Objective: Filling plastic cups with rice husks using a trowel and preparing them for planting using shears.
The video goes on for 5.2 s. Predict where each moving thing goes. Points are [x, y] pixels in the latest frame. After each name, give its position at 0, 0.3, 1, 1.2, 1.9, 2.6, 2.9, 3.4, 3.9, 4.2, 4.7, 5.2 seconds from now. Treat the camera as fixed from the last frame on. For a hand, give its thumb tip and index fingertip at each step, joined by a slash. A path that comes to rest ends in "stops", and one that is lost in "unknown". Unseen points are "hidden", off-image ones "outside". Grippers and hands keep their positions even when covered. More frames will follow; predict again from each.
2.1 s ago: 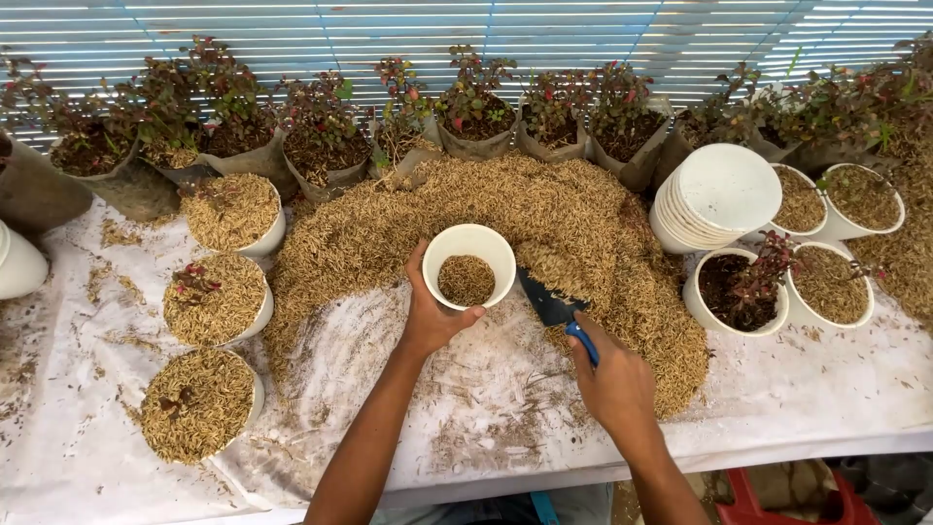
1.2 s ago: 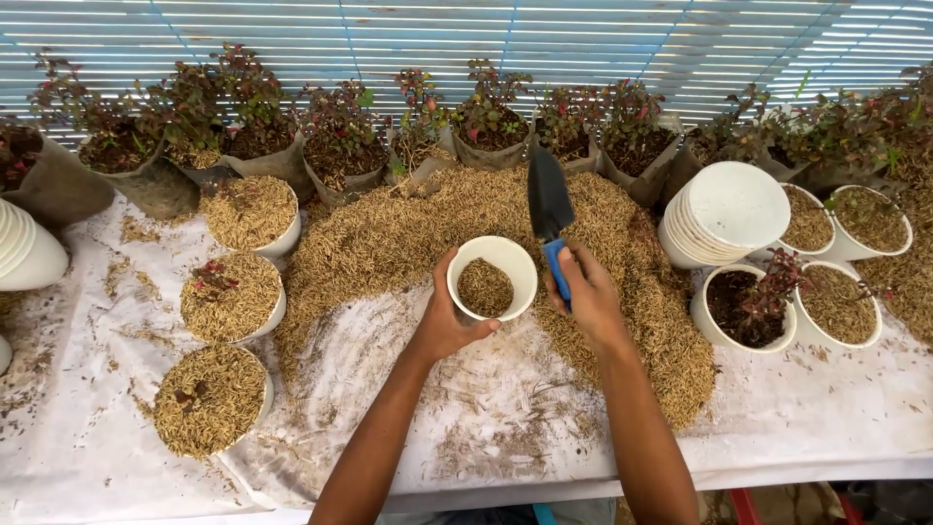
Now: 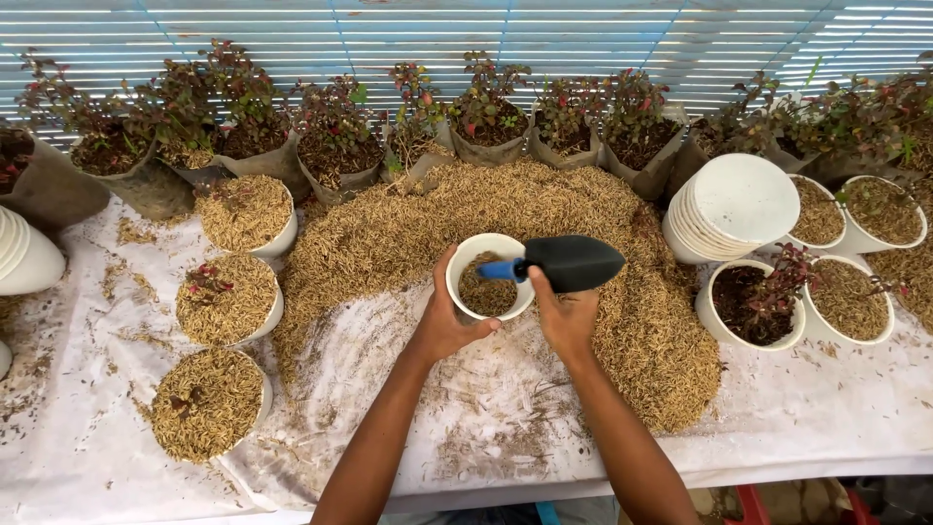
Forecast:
black trowel with blue handle: [551, 265] [567, 263] [551, 264] [548, 263] [529, 273] [531, 272] [551, 273] [537, 269] [546, 269] [550, 271] [537, 274] [542, 271]
right hand: [532, 267]/[530, 261] [542, 269]/[541, 265] [527, 269]/[535, 258] [525, 270]/[529, 262] [507, 281]/[508, 265] [512, 275]/[512, 262] [532, 281]/[526, 274] [516, 283]/[510, 279] [527, 276]/[521, 270] [530, 278]/[526, 274] [517, 284]/[519, 266] [524, 281]/[524, 273]

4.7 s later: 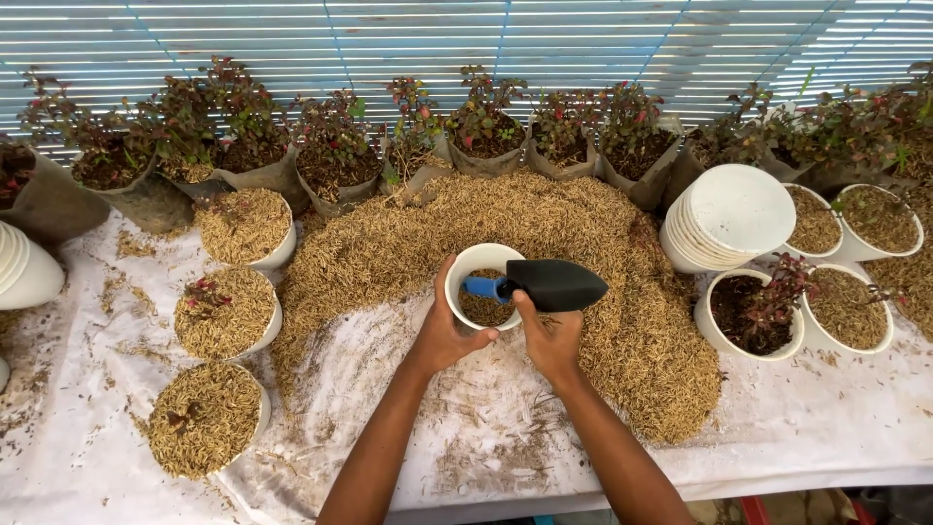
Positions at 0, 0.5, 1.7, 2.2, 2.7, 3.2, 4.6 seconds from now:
black trowel with blue handle: [535, 286] [540, 283] [557, 282] [557, 286] [543, 293] [526, 287] [556, 285]
right hand: [515, 296]/[517, 278] [522, 293]/[522, 285] [538, 286]/[540, 280] [538, 294]/[537, 288] [523, 300]/[517, 301] [510, 294]/[509, 281] [538, 293]/[533, 283]

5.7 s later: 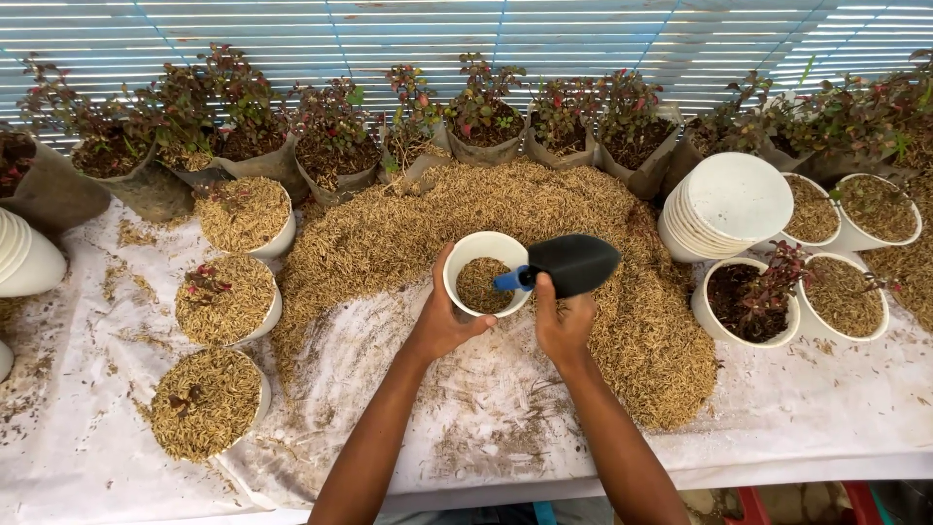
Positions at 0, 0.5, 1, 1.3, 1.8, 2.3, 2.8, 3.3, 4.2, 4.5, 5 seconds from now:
black trowel with blue handle: [555, 270] [540, 269] [554, 275] [547, 271] [536, 277] [536, 273] [557, 270] [545, 268] [578, 264] [582, 260] [579, 256]
right hand: [538, 280]/[534, 275] [524, 284]/[523, 276] [535, 283]/[536, 275] [530, 279]/[533, 269] [522, 287]/[515, 282] [521, 280]/[518, 270] [539, 278]/[544, 268] [531, 280]/[526, 276] [567, 277]/[560, 266] [573, 272]/[571, 260] [583, 269]/[585, 237]

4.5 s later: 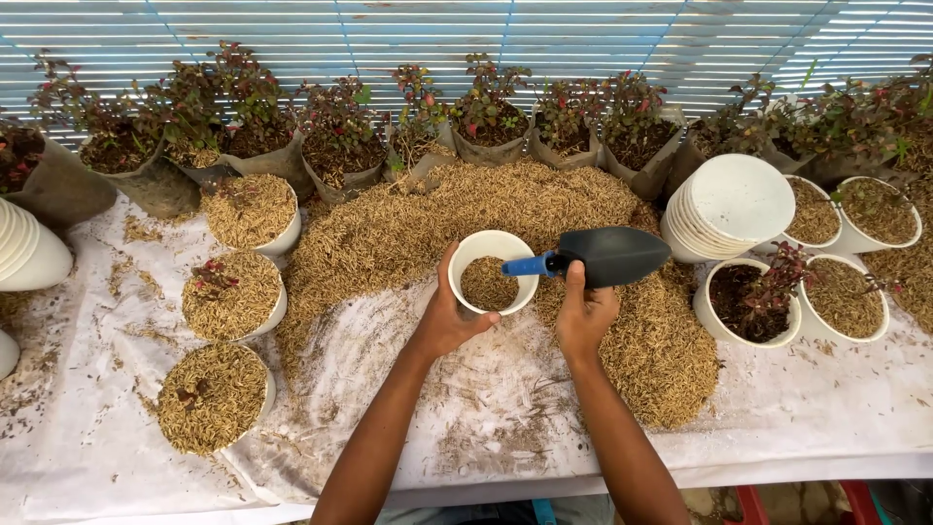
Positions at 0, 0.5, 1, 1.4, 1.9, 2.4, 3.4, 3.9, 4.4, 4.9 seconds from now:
white plastic cup with rice husks: [493, 273] [492, 274] [479, 265] [473, 262] [486, 271] stops
black trowel with blue handle: [586, 260] [584, 254] [558, 345] [541, 310] [577, 295] [579, 290] [577, 313] [557, 285] [539, 230] [585, 249]
left hand: [502, 314]/[456, 237] [498, 317]/[452, 243] [492, 309]/[434, 242] [484, 303]/[424, 245] [496, 313]/[442, 245] [492, 313]/[443, 245] [494, 318]/[446, 242] [501, 322]/[455, 243] stops
right hand: [577, 271]/[575, 259] [588, 267]/[590, 236] [566, 382]/[564, 355] [551, 346]/[548, 332] [588, 333]/[588, 307] [589, 332]/[592, 309] [588, 349]/[596, 324] [573, 321]/[568, 293] [557, 261]/[539, 248] [585, 257]/[572, 248]

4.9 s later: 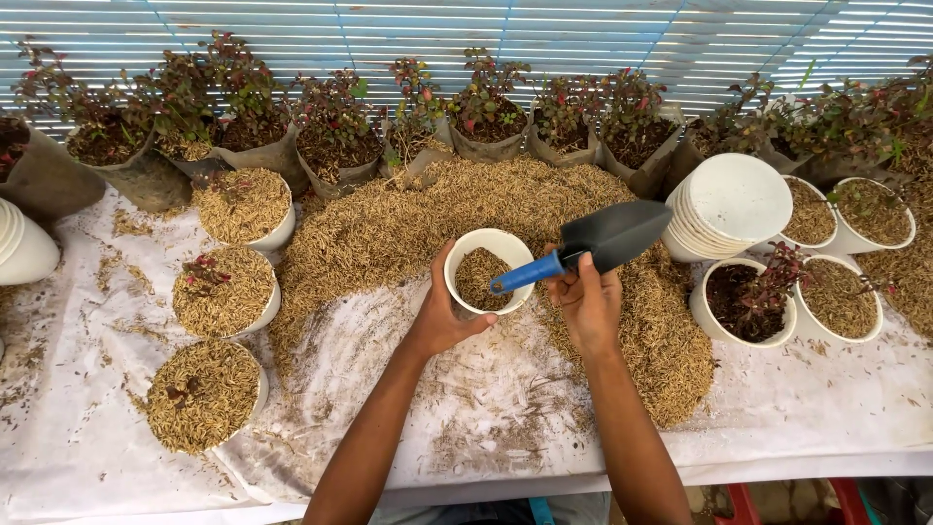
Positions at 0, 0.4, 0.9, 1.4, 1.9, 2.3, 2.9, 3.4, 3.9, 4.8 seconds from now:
black trowel with blue handle: [583, 248] [582, 254] [570, 260] [578, 262] [566, 259] [553, 259] [538, 261] [534, 266] [539, 266] [546, 262]
right hand: [584, 256]/[571, 247] [568, 263]/[560, 256] [557, 269]/[553, 264] [561, 271]/[556, 262] [548, 268]/[549, 255] [537, 269]/[536, 259] [521, 273]/[519, 263] [521, 278]/[515, 271] [530, 281]/[523, 275] [534, 275]/[533, 259]

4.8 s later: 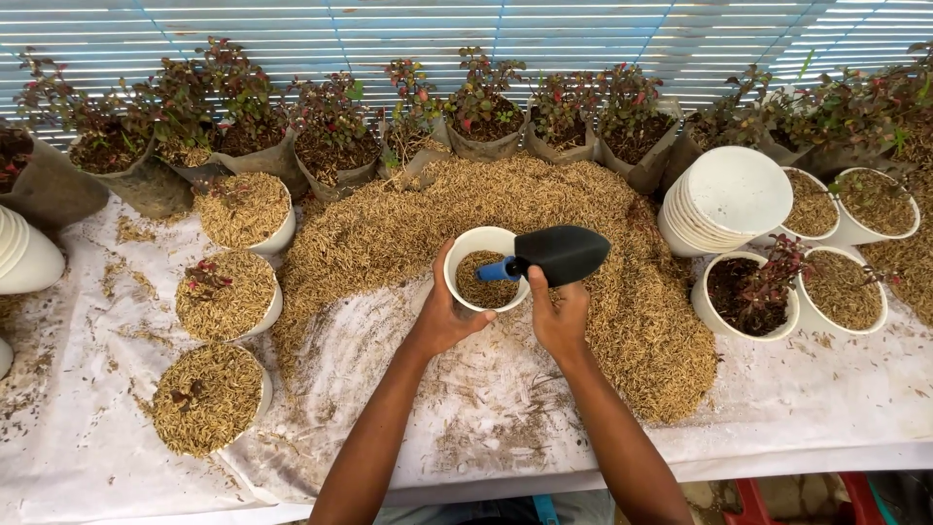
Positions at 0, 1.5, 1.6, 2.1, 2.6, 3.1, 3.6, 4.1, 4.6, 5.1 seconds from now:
black trowel with blue handle: [544, 260] [554, 269] [542, 265] [560, 259] [568, 264] [542, 262] [541, 260] [559, 266] [537, 268] [530, 263]
right hand: [532, 273]/[531, 257] [543, 285]/[536, 272] [533, 281]/[530, 265] [548, 273]/[546, 259] [555, 279]/[557, 261] [530, 279]/[523, 268] [531, 275]/[530, 262] [546, 282]/[550, 261] [536, 286]/[528, 278] [523, 281]/[517, 271]

